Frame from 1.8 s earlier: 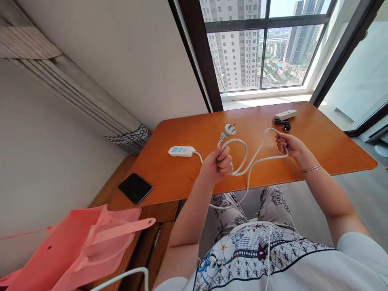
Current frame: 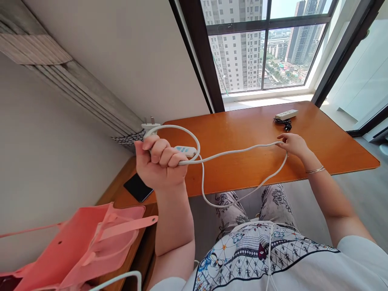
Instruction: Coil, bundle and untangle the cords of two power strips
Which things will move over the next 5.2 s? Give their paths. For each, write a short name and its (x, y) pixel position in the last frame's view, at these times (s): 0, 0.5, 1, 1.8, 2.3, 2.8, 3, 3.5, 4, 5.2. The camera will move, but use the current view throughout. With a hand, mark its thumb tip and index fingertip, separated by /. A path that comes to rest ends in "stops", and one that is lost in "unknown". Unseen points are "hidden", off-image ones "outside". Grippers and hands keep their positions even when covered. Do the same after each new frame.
white power strip with blue sockets and white cord: (187, 151) (183, 152) (184, 151) (217, 148) stops
left hand: (123, 136)/(145, 151) (95, 148)/(131, 158) (130, 145)/(141, 155) (170, 142)/(176, 153) (193, 140)/(195, 154) (184, 146)/(192, 165) (224, 166)/(222, 179) (255, 165)/(256, 168) (255, 167)/(253, 172) (233, 155)/(233, 163)
right hand: (275, 142)/(277, 139) (295, 118)/(298, 121) (311, 123)/(315, 124) (300, 141)/(298, 139) (274, 152)/(268, 146) (249, 183)/(256, 185) (250, 158)/(252, 156) (248, 158)/(245, 149) (243, 161)/(246, 142) (247, 158)/(241, 146)

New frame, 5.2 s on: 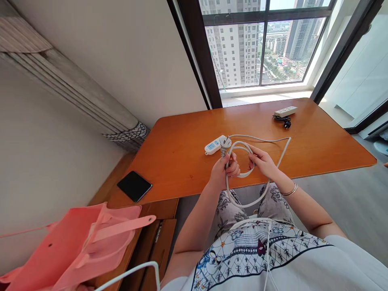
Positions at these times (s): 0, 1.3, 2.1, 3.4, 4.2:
left hand: (232, 154)/(232, 161) (220, 146)/(223, 162) (227, 145)/(225, 163) (226, 152)/(226, 168) (248, 168)/(241, 169)
right hand: (246, 156)/(240, 144) (254, 150)/(246, 147) (255, 149)/(244, 152) (268, 149)/(276, 155) (252, 166)/(245, 152)

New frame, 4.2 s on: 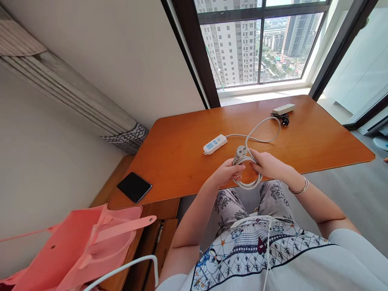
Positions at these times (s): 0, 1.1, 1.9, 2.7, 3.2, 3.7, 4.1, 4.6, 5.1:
left hand: (246, 166)/(240, 167) (236, 151)/(237, 154) (216, 141)/(213, 141) (226, 151)/(227, 141) (231, 150)/(231, 144) (224, 149)/(225, 143) (254, 162)/(250, 165) (259, 171)/(254, 173) (246, 158)/(252, 170)
right hand: (250, 164)/(243, 151) (262, 146)/(249, 141) (258, 152)/(254, 153) (250, 160)/(248, 145) (250, 157)/(248, 151) (254, 162)/(245, 160) (251, 162)/(246, 156) (242, 169)/(237, 153) (244, 149)/(248, 150)

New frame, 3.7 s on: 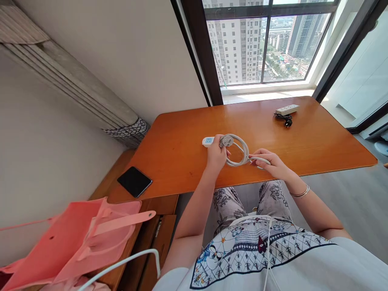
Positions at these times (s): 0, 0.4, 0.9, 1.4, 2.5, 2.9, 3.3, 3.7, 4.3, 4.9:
left hand: (226, 147)/(227, 141) (256, 162)/(251, 164) (260, 171)/(255, 172) (248, 157)/(253, 170) (235, 142)/(235, 151) (238, 143)/(235, 148) (236, 139)/(236, 147) (236, 147)/(240, 159) (233, 147)/(238, 159) (237, 150)/(239, 156)
right hand: (256, 162)/(246, 159) (254, 162)/(249, 155) (244, 168)/(239, 151) (247, 148)/(250, 149) (249, 155)/(248, 149) (250, 160)/(246, 152) (253, 161)/(246, 154) (258, 151)/(249, 153) (251, 162)/(260, 151) (258, 158)/(262, 150)

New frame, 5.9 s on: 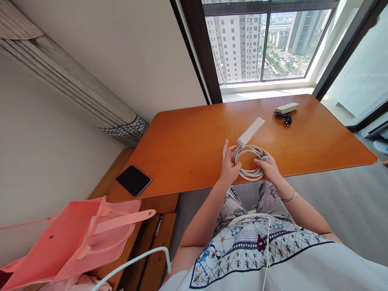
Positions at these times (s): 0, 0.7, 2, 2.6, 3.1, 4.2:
white power strip with blue sockets and white cord: (250, 132) (261, 155) (257, 153) (259, 144) (263, 153) (258, 176)
left hand: (240, 163)/(237, 148) (245, 158)/(241, 152) (252, 159)/(248, 150) (246, 157)/(246, 157) (243, 165)/(242, 156) (241, 166)/(244, 153)
right hand: (254, 159)/(255, 149) (254, 167)/(254, 151) (256, 159)/(257, 154) (256, 160)/(257, 148) (261, 156)/(260, 158) (260, 174)/(251, 155)

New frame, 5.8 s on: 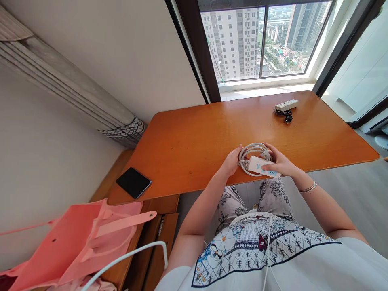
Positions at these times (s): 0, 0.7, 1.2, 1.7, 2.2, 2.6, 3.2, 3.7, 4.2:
white power strip with blue sockets and white cord: (262, 167) (316, 140) (312, 136) (317, 137) (319, 135) stops
left hand: (245, 143)/(246, 152) (244, 153)/(243, 152) (244, 154)/(243, 153) (245, 155)/(243, 154) (245, 157)/(244, 155) (246, 157)/(244, 155) (238, 153)/(238, 150) (241, 154)/(241, 152) (241, 156)/(242, 154)
right hand: (261, 169)/(260, 144) (313, 136)/(310, 135) (310, 131)/(311, 121) (289, 142)/(294, 131) (296, 141)/(297, 133) (291, 143)/(296, 129) (259, 164)/(258, 152) (259, 164)/(258, 153) (264, 162)/(261, 154)

